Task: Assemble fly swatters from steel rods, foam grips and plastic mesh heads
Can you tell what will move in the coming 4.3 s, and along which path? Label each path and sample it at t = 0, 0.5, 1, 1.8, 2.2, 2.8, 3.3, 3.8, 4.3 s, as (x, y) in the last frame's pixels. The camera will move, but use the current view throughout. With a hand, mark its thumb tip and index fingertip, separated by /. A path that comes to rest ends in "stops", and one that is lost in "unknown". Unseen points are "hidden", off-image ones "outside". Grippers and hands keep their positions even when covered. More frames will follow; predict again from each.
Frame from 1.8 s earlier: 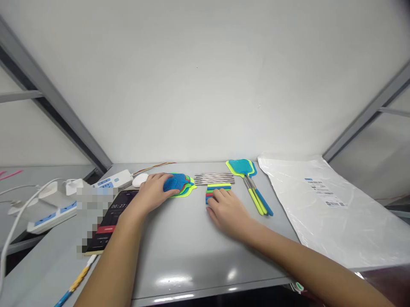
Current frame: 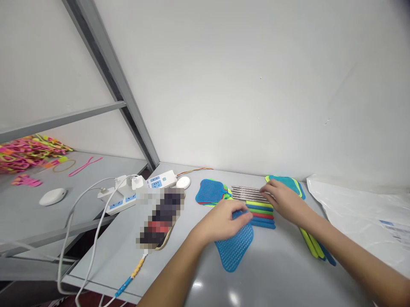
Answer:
blue mesh swatter head: (234, 245) (233, 257) (226, 249) (226, 250) (227, 252) (222, 234) stops
telescopic steel rod: (249, 188) (249, 186) (269, 208) (265, 238) (266, 236) (263, 231) (250, 207) (248, 208) (244, 205)
blue foam grip: (261, 226) (261, 226) (261, 226) (261, 226) (261, 226) (261, 226) (261, 225) (261, 229) (276, 222)
left hand: (250, 213)/(251, 219) (257, 247)/(257, 245) (249, 244)/(248, 241) (248, 252)/(245, 246) (249, 251)/(244, 243) (269, 243)/(260, 234) (241, 203)/(233, 214) (238, 201)/(226, 215) (234, 199)/(222, 212)
right hand: (263, 192)/(261, 195) (252, 186)/(253, 188) (283, 212)/(278, 209) (287, 239)/(277, 237) (287, 237)/(277, 235) (277, 236)/(271, 233) (269, 232)/(270, 218) (263, 235)/(264, 230) (281, 229)/(275, 221)

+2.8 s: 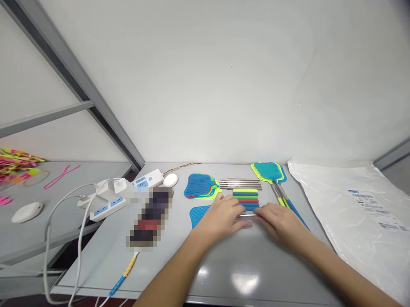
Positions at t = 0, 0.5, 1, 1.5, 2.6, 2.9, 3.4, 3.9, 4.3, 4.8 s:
telescopic steel rod: (247, 215) (233, 195) (231, 196) (228, 193) (243, 209) (241, 192) (236, 196) (238, 196) (234, 210) (241, 214)
blue foam grip: (249, 210) (247, 210) (248, 214) (260, 206) (263, 211) (271, 204) (260, 217) (257, 219) (263, 217) (269, 215)
left hand: (252, 225)/(245, 218) (224, 193)/(219, 204) (222, 191)/(212, 206) (218, 189)/(208, 203) (239, 201)/(233, 211) (221, 182)/(222, 183) (233, 186)/(242, 192) (239, 190)/(247, 195) (222, 215)/(220, 201) (216, 238)/(216, 216)
right hand: (259, 218)/(255, 216) (254, 215)/(254, 203) (249, 218)/(250, 214) (263, 211)/(259, 204) (260, 214)/(257, 210) (267, 205)/(264, 202) (257, 214)/(253, 218) (255, 213)/(252, 221) (260, 220)/(253, 216) (263, 220)/(258, 215)

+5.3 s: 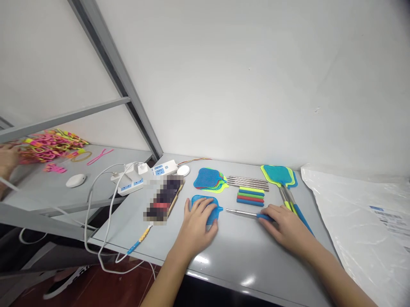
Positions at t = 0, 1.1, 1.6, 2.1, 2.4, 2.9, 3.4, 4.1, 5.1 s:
left hand: (213, 220)/(220, 208) (215, 218)/(217, 206) (216, 223)/(217, 208) (216, 229)/(217, 214) (215, 229)/(216, 213) (214, 227)/(218, 213) (215, 228)/(217, 212) (203, 214)/(198, 200) (206, 212)/(207, 207)
right hand: (262, 219)/(260, 218) (268, 238)/(270, 215) (269, 248)/(276, 220) (271, 248)/(276, 224) (242, 231)/(237, 217) (228, 215)/(228, 217) (230, 217)/(229, 220) (230, 219)/(230, 221) (234, 222)/(237, 226)

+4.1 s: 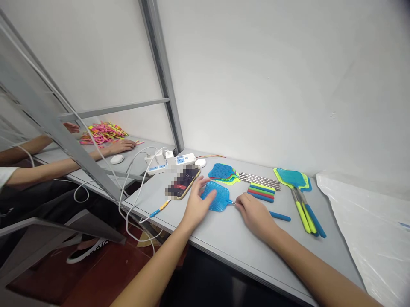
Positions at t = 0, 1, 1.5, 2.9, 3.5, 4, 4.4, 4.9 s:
blue mesh swatter head: (215, 196) (216, 197) (216, 198) (198, 173) (229, 180) (258, 156) (247, 155) (239, 143)
telescopic steel rod: (247, 207) (248, 207) (248, 209) (225, 192) (246, 216) (264, 194) (259, 195) (252, 189)
blue foam grip: (277, 216) (278, 216) (279, 218) (247, 207) (264, 253) (271, 227) (274, 231) (268, 242)
left hand: (215, 193)/(212, 181) (218, 190)/(219, 189) (219, 191)/(219, 190) (213, 179)/(218, 180) (238, 190)/(246, 196) (268, 166)/(268, 175) (254, 160)/(257, 169) (249, 163)/(255, 174)
right hand: (238, 203)/(238, 206) (242, 206)/(245, 212) (240, 207)/(242, 211) (240, 204)/(240, 208) (240, 201)/(235, 212) (263, 177)/(261, 193) (256, 180)/(258, 196) (251, 187)/(253, 203)

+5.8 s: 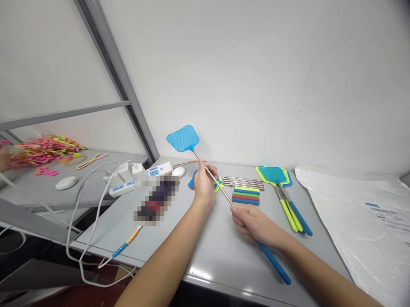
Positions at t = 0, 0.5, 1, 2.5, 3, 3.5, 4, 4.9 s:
blue mesh swatter head: (183, 139) (170, 129) (161, 131) (144, 122) (157, 123) (143, 111) (134, 108) (162, 114)
telescopic steel rod: (224, 193) (222, 181) (220, 173) (223, 167) (231, 172) (226, 168) (212, 161) (214, 158)
blue foam grip: (274, 262) (286, 244) hidden (330, 219) (381, 238) (379, 234) (368, 222) (353, 206)
left hand: (202, 159)/(213, 171) (212, 165)/(221, 176) (215, 167)/(225, 174) (227, 165)/(238, 172) (226, 163)/(236, 170) (233, 165)/(243, 172) (206, 152)/(217, 160) (215, 155)/(223, 157)
right hand: (231, 206)/(243, 223) (239, 200)/(253, 216) (251, 198)/(256, 210) (278, 198)/(284, 207) (300, 213)/(307, 222) (287, 204)/(293, 211) (294, 204)/(300, 212) (306, 202)/(297, 195)

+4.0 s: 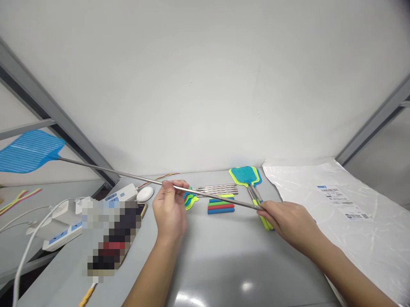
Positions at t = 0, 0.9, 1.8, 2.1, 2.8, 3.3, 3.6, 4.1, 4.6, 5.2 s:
blue mesh swatter head: (29, 152) (87, 150) (82, 147) (77, 145) (68, 146) (47, 150) (17, 146) (74, 108) (69, 126) (95, 124)
telescopic steel rod: (174, 187) (176, 183) (169, 183) (165, 182) (167, 182) (174, 186) (164, 184) (177, 175) (170, 186) (187, 186)
blue foam grip: (318, 224) (306, 208) (299, 210) (293, 211) (294, 212) (295, 213) (291, 215) (266, 235) (257, 243) (266, 242)
left hand: (164, 181)/(179, 185) (177, 179)/(187, 178) (175, 180)/(187, 180) (173, 180)/(185, 180) (174, 179)/(184, 179) (207, 191)/(211, 191) (194, 187)/(199, 188) (229, 202)/(234, 203) (162, 179)/(177, 179) (201, 188)/(216, 191)
right hand: (262, 212)/(269, 218) (272, 207)/(264, 201) (270, 209)/(267, 211) (268, 211)/(264, 208) (269, 207)/(268, 206) (266, 211)/(264, 208) (278, 215)/(277, 212) (257, 229)/(254, 226) (248, 239)/(247, 239) (254, 237)/(255, 243)

